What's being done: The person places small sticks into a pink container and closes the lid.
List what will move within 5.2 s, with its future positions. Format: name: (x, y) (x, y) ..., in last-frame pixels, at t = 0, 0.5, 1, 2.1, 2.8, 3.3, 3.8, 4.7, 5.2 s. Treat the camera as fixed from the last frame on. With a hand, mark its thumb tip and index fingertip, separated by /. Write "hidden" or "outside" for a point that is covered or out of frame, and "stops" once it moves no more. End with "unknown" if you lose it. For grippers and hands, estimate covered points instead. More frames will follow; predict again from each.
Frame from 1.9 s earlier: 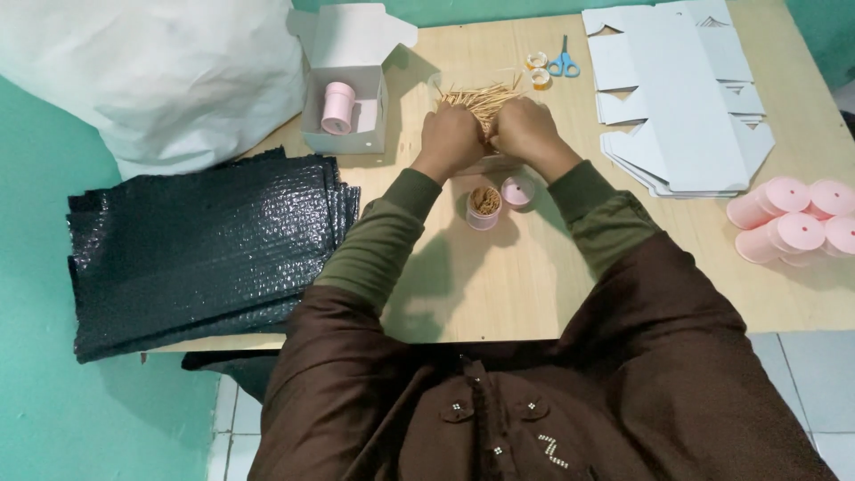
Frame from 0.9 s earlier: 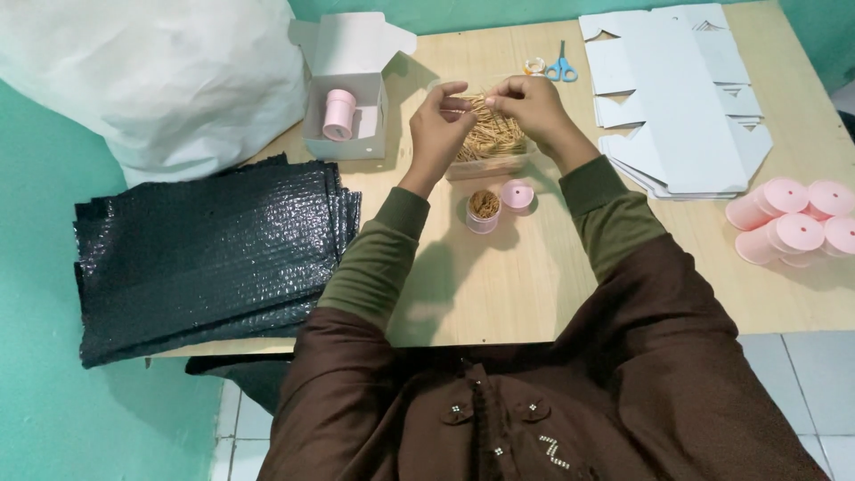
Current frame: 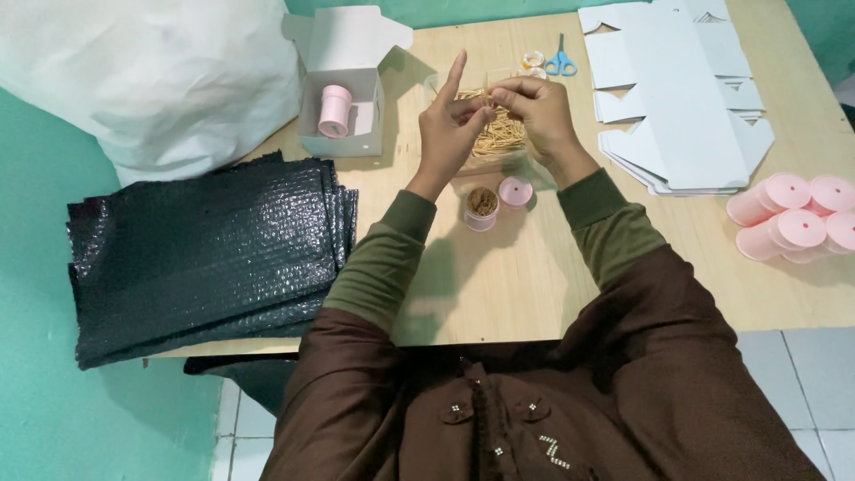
small bunch of toothpicks: (489, 102) (484, 107) (489, 194) (479, 208) hidden hidden hidden hidden hidden
small bunch of toothpicks: hidden hidden hidden hidden hidden hidden (488, 115) (483, 163) (472, 204)
left hand: (493, 108)/(458, 51) (482, 118)/(444, 62) (492, 197)/(463, 130) (479, 210)/(455, 133) (467, 131)/(473, 137) (469, 124)/(470, 130) (481, 114)/(478, 127) (486, 173)/(483, 166) (469, 207)/(475, 195)
right hand: (491, 93)/(490, 87) (493, 96)/(492, 69) (487, 183)/(483, 172) (492, 209)/(483, 211) (496, 135)/(499, 135) (492, 126)/(497, 128) (492, 114)/(496, 116) (486, 153)/(475, 148) (500, 219)/(474, 203)

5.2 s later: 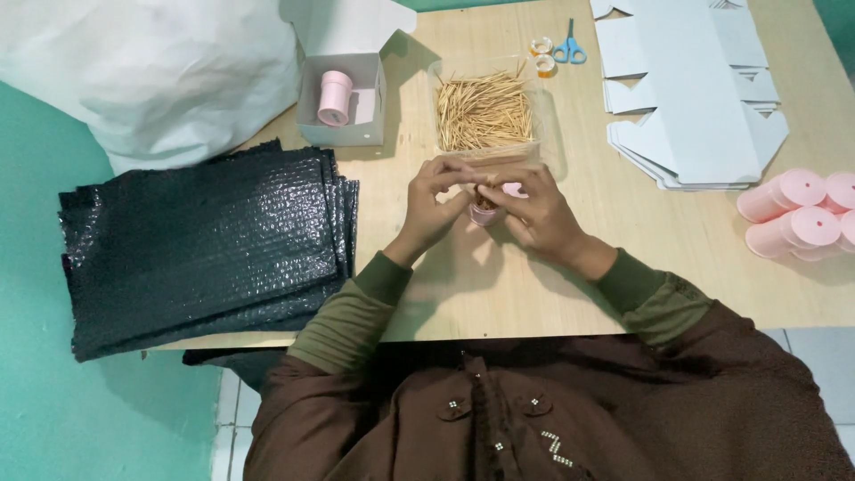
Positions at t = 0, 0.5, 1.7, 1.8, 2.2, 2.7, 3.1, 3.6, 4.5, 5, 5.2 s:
small bunch of toothpicks: hidden hidden (481, 73) (473, 71) (481, 69) (487, 127) (484, 188) (484, 193) hidden hidden hidden
left hand: (473, 193)/(480, 180) (478, 122)/(484, 114) (481, 85)/(478, 84) (475, 83)/(472, 83) (482, 81)/(484, 82) (491, 134)/(488, 126) (487, 195)/(483, 192) (484, 187)/(486, 184) (464, 111)/(464, 121) (487, 115)/(484, 114) (484, 96)/(481, 100)
right hand: (505, 205)/(479, 188) (512, 115)/(497, 107) (494, 56)/(490, 48) (497, 58)/(490, 46) (487, 55)/(477, 46) (488, 119)/(484, 100) (485, 187)/(478, 169) (501, 192)/(488, 191) (502, 122)/(501, 127) (487, 114)/(497, 115) (487, 97)/(494, 96)

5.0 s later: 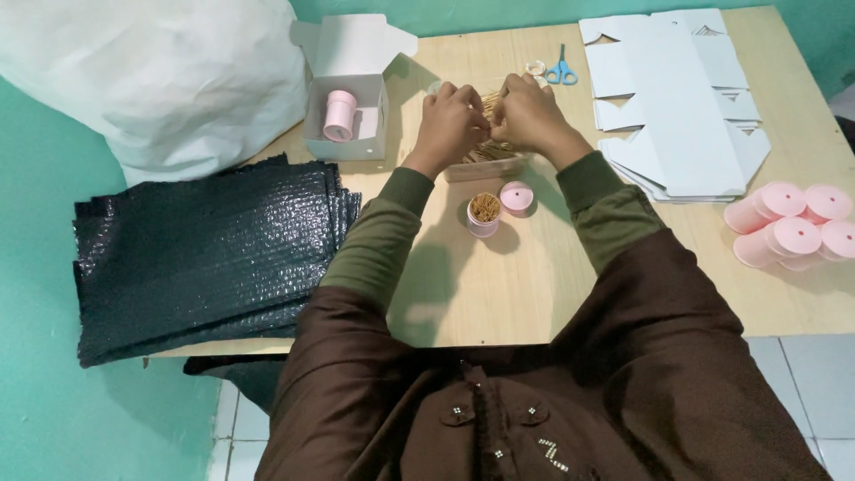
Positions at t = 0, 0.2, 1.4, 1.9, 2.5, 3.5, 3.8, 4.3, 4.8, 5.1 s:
small bunch of toothpicks: (488, 120) (487, 112) (501, 127) (493, 193) (493, 207) hidden hidden hidden hidden hidden
left hand: (488, 133)/(486, 132) (485, 115)/(482, 119) (496, 154)/(497, 148) (493, 206)/(493, 195) (495, 213)/(493, 203) (486, 195)/(487, 180) (477, 135)/(487, 127) (479, 129)/(477, 135) (489, 126)/(484, 125) (483, 125)/(471, 130)
right hand: (489, 132)/(498, 133) (489, 116)/(495, 114) (500, 121)/(497, 120) (496, 185)/(491, 173) (497, 201)/(491, 183) (520, 207)/(493, 197) (505, 127)/(490, 129) (510, 136)/(510, 143) (499, 119)/(500, 123) (490, 127)/(492, 118)

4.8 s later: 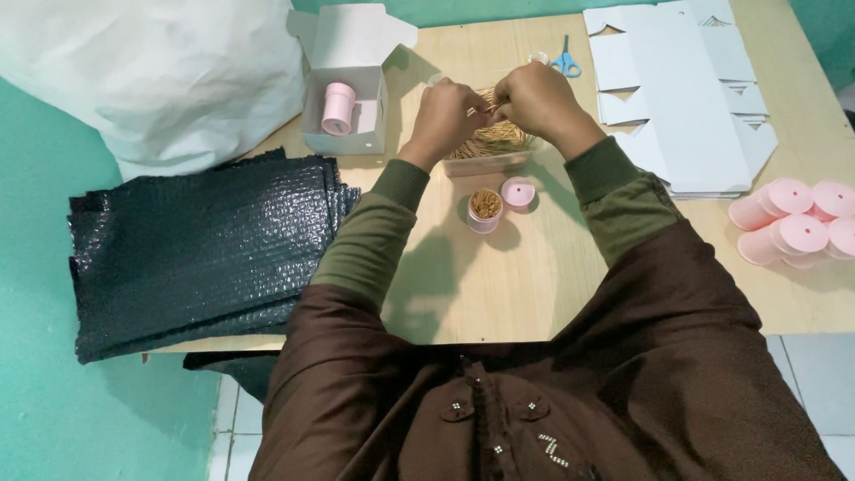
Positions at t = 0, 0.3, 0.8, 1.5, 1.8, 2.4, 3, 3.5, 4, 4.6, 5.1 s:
small bunch of toothpicks: (490, 108) (486, 110) (481, 91) (488, 81) (491, 125) (480, 205) hidden hidden hidden hidden hidden
small bunch of toothpicks: hidden hidden hidden hidden hidden hidden hidden hidden (487, 125) (491, 101) (490, 101)
left hand: (490, 116)/(485, 116) (483, 115)/(472, 121) (476, 104)/(474, 102) (490, 88)/(481, 54) (500, 135)/(485, 86) (481, 211)/(480, 160) (500, 223)/(506, 190) (462, 133)/(461, 147) (478, 125)/(480, 135) (491, 114)/(483, 106) (495, 115)/(489, 109)
right hand: (500, 110)/(501, 113) (491, 118)/(493, 108) (493, 73)/(490, 72) (490, 68)/(488, 68) (495, 113)/(491, 94) (485, 208)/(483, 203) (508, 167)/(506, 161) (498, 131)/(497, 136) (500, 127)/(497, 139) (490, 92)/(492, 83) (489, 83)/(490, 73)

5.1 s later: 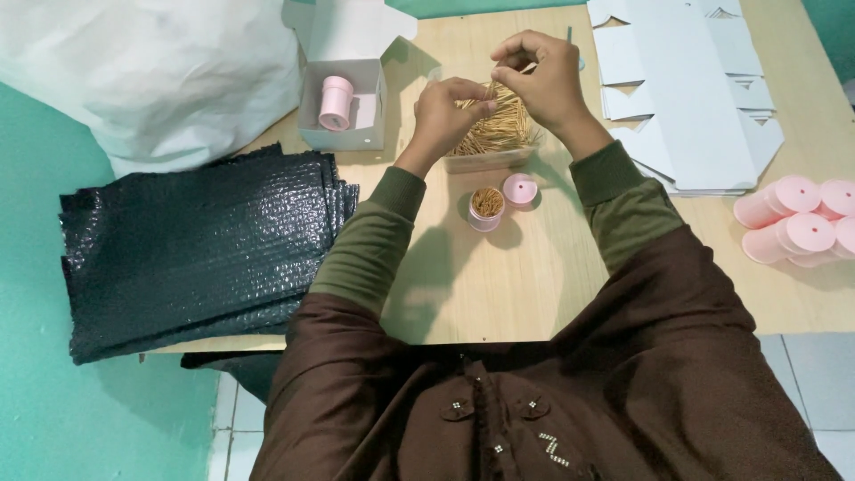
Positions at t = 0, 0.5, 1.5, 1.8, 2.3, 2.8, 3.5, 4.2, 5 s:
small bunch of toothpicks: (493, 90) (495, 86) (486, 202) (486, 204) (476, 204) (488, 208) hidden hidden hidden
left hand: (497, 104)/(492, 98) (498, 94)/(496, 88) (492, 207)/(469, 143) (490, 201)/(463, 141) (485, 203)/(457, 128) (497, 221)/(477, 139) (477, 124)/(486, 117) (487, 124)/(489, 123) (489, 117)/(485, 112)
right hand: (492, 70)/(493, 60) (495, 71)/(499, 49) (491, 197)/(489, 195) (495, 201)/(489, 197) (480, 208)/(483, 208) (493, 206)/(491, 195) (488, 125)/(490, 126) (504, 124)/(507, 133) (482, 103)/(483, 102)

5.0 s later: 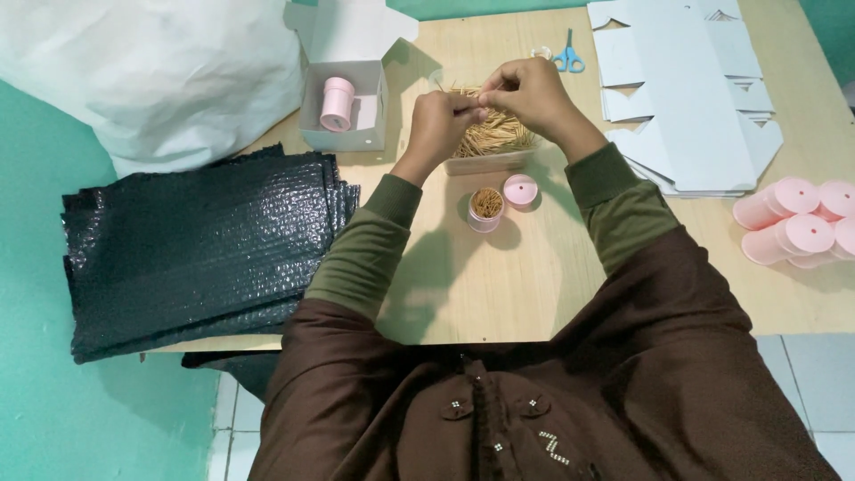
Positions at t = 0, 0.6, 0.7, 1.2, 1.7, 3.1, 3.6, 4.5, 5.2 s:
small bunch of toothpicks: (480, 103) (484, 91) (483, 92) (453, 70) (481, 96) (484, 194) hidden hidden hidden
left hand: (489, 114)/(484, 109) (486, 101)/(486, 114) (489, 105)/(488, 101) (458, 82)/(459, 73) (480, 99)/(478, 91) (488, 198)/(489, 167) (484, 192)/(483, 163) (454, 117)/(471, 114) (488, 109)/(484, 120)
right hand: (481, 100)/(483, 99) (483, 76)/(483, 66) (482, 77)/(485, 70) (474, 98)/(475, 90) (484, 98)/(488, 98) (485, 184)/(478, 181) (488, 181)/(489, 166) (502, 109)/(501, 116) (499, 104)/(500, 110)

